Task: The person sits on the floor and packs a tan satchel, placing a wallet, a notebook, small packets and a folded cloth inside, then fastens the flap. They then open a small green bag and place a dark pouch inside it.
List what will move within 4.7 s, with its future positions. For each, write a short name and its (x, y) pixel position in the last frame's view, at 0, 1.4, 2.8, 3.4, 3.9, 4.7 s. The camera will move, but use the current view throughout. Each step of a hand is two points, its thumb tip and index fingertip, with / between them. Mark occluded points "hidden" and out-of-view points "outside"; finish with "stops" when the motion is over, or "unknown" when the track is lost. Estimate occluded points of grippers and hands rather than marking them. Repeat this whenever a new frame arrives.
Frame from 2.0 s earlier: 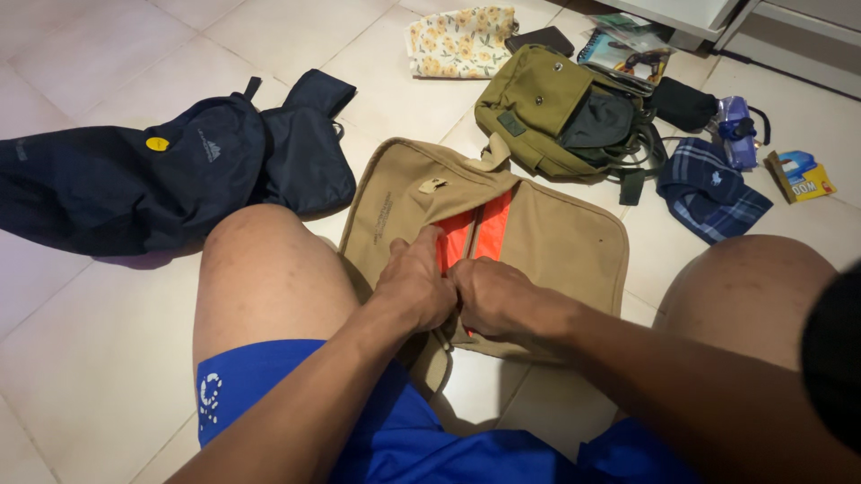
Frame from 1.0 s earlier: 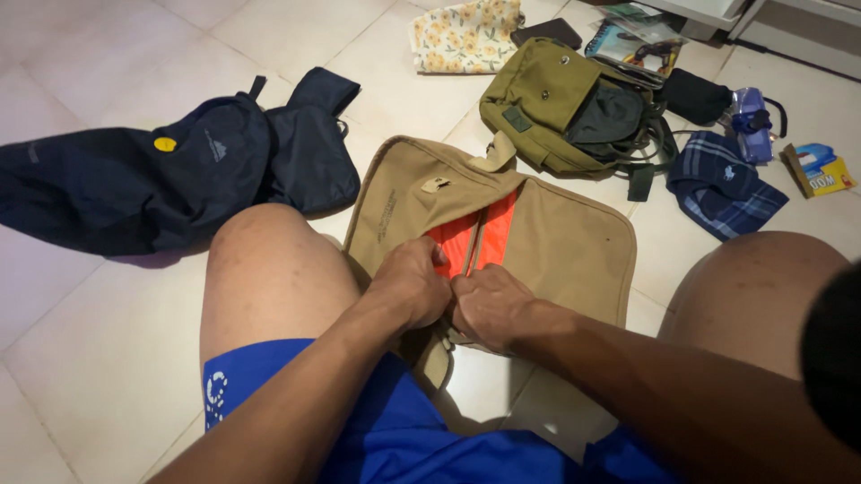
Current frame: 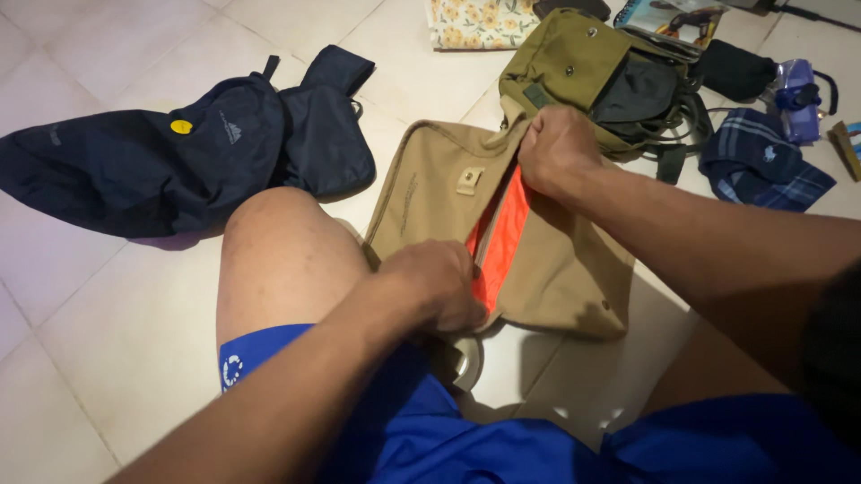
tan canvas satchel: (498, 231) (498, 205) stops
dark leather wallet: (572, 5) (572, 5) outside outside (504, 3) (505, 112)
left hand: (473, 313)/(454, 296) (534, 17)/outside outside outside/(500, 15) (480, 7)/(507, 46) (472, 66)/(511, 118)
right hand: (528, 133)/(532, 144) (537, 11)/outside outside/(558, 1) outside (497, 10)/(478, 35) (502, 102)/(514, 109)

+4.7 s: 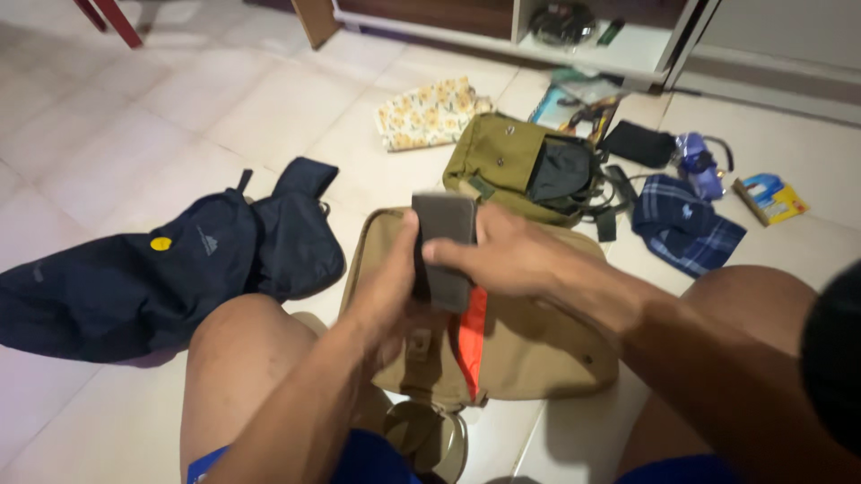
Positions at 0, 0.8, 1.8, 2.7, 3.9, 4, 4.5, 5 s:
tan canvas satchel: (478, 316) (464, 314) (469, 308) (467, 320) (469, 319) (465, 317) (469, 329) (457, 323)
dark leather wallet: (444, 249) (506, 296) (484, 306) (500, 280) (504, 276) (504, 276) (497, 295) (466, 282)
left hand: (409, 221)/(452, 249) (438, 317)/(431, 296) (443, 282)/(446, 262) (430, 301)/(443, 269) (431, 310)/(441, 270) (432, 303)/(444, 267) (456, 342)/(434, 299) (416, 293)/(405, 300)
right hand: (437, 248)/(452, 244) (500, 288)/(507, 290) (486, 305)/(490, 306) (504, 276)/(503, 277) (454, 276)/(450, 268) (451, 288)/(448, 282) (492, 316)/(501, 290) (473, 277)/(480, 290)

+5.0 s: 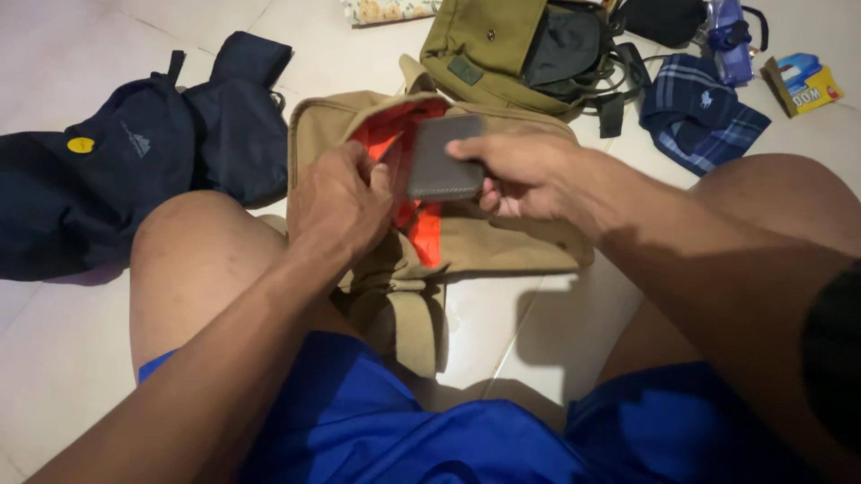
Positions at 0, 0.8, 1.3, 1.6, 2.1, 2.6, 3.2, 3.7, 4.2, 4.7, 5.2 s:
left hand: (382, 170)/(369, 180) (407, 215)/(399, 202) (413, 257)/(396, 216) (411, 263)/(390, 219) (414, 284)/(401, 232) (416, 291)/(406, 201) (455, 129)/(437, 122) outside (550, 6)/outside (547, 23)/outside outside
right hand: (452, 152)/(460, 168) (442, 249)/(449, 257) (423, 265)/(421, 254) (422, 273)/(424, 263) (424, 277)/(431, 271) (435, 176)/(426, 156) (454, 84)/(462, 90) outside (551, 28)/(569, 36) outside/(572, 7) outside

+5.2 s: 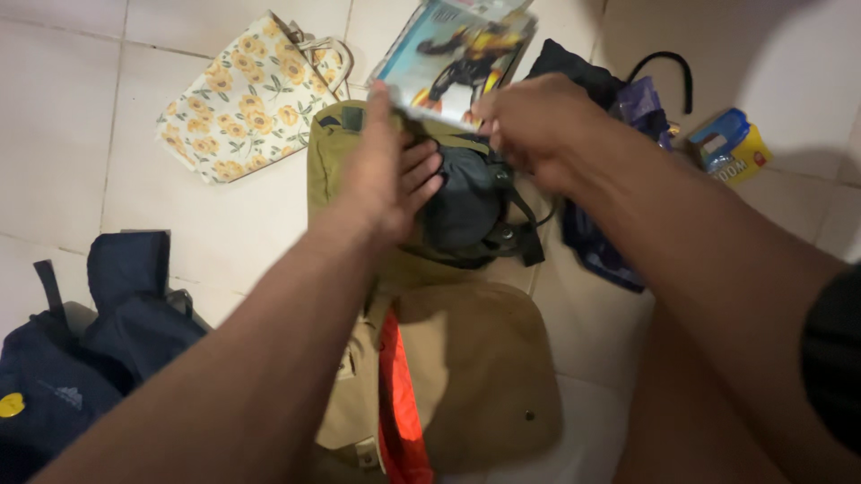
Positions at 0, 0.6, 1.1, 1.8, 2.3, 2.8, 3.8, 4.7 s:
tan canvas satchel: (417, 379) (417, 379) (417, 379) (417, 379) (417, 379) (417, 379) (401, 395) (409, 412)
spiral notebook with robot cover: (452, 65) (404, 125) (400, 135) (372, 232) (400, 388) (394, 445) (469, 422) (397, 395)
small clear plastic packets: (484, 7) (463, 28) (450, 41) (442, 162) (542, 263) (596, 361) (572, 398) (572, 398)
left hand: (386, 94)/(417, 128) (378, 146)/(398, 152) (379, 156)/(399, 162) (356, 265)/(373, 255) (369, 438)/(389, 403) outside/(387, 460) (332, 474)/(322, 469) outside/(352, 462)
right hand: (476, 110)/(482, 122) (454, 73)/(450, 41) (445, 127)/(455, 64) (413, 246)/(417, 219) (520, 352)/(520, 311) (511, 392)/(530, 373) (493, 434)/(489, 421) (401, 443)/(393, 440)

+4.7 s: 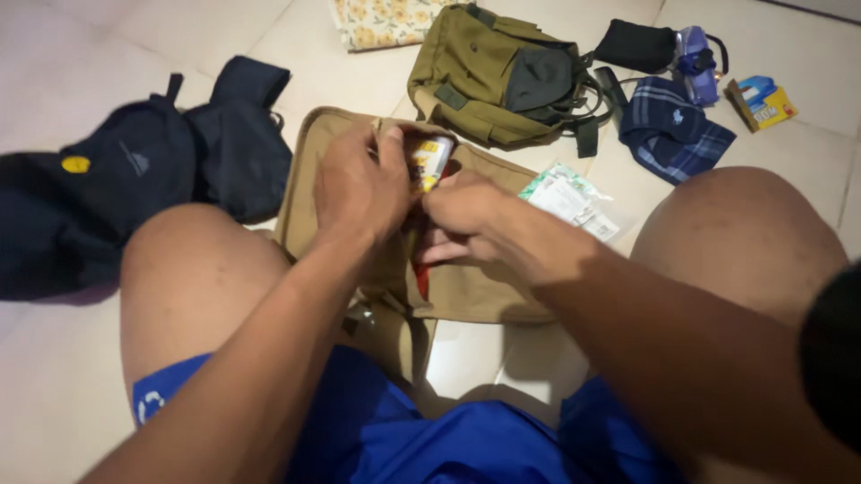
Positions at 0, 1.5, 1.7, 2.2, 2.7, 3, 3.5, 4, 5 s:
tan canvas satchel: (417, 229) (409, 178) (414, 184) (432, 186) (424, 183) (425, 183) (428, 195) (413, 194) (411, 188)
small clear plastic packets: (570, 204) (570, 204) (570, 204) (570, 204) (570, 204) (570, 204) (596, 151) (588, 147) (593, 153)
left hand: (395, 128)/(389, 149) (417, 178)/(411, 158) (436, 178)/(431, 158) (461, 192)/(445, 171) (470, 253)/(437, 228) (473, 250)/(441, 229) (474, 273)/(439, 231) (444, 269)/(417, 221) (454, 260)/(447, 229)
right hand: (415, 204)/(407, 206) (589, 132)/(610, 115) (554, 133)/(578, 96) (474, 192)/(482, 167) (494, 211)/(502, 190) (480, 215)/(494, 194) (498, 175)/(509, 149) (515, 216)/(533, 206) (565, 205)/(564, 180)

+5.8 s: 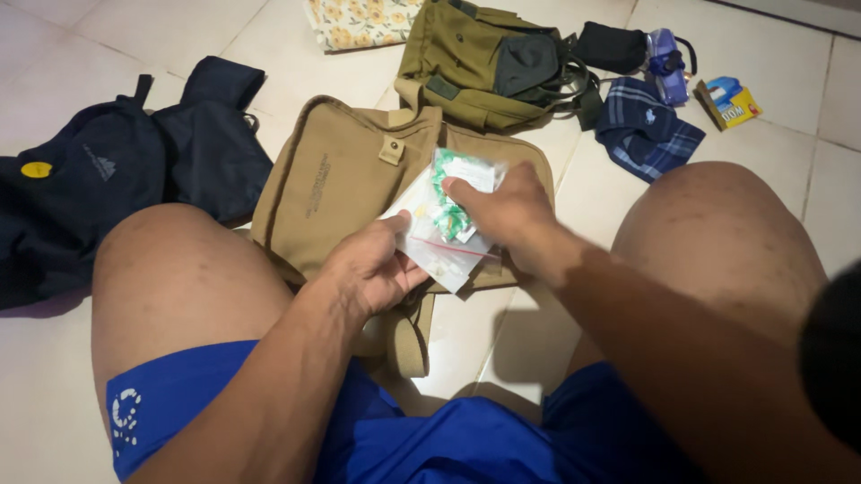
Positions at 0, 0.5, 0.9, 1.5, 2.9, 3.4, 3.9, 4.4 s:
tan canvas satchel: (393, 191) (393, 191) (393, 191) (398, 201) (398, 181) (361, 192) (355, 193) (344, 138)
small clear plastic packets: (448, 215) (470, 166) (466, 169) (478, 182) hidden hidden hidden hidden
left hand: (404, 214)/(427, 219) (402, 201)/(419, 188) (412, 179)/(440, 174) (421, 231)/(397, 217) (470, 273)/(427, 191) (458, 249)/(426, 231) (343, 253)/(367, 266) (266, 144)/(210, 160)
right hand: (455, 190)/(494, 193) (512, 113)/(510, 120) (482, 135)/(466, 148) (488, 160)/(474, 161) (473, 209)/(505, 187) (401, 154)/(406, 115) (393, 194)/(412, 201) (346, 119)/(353, 101)

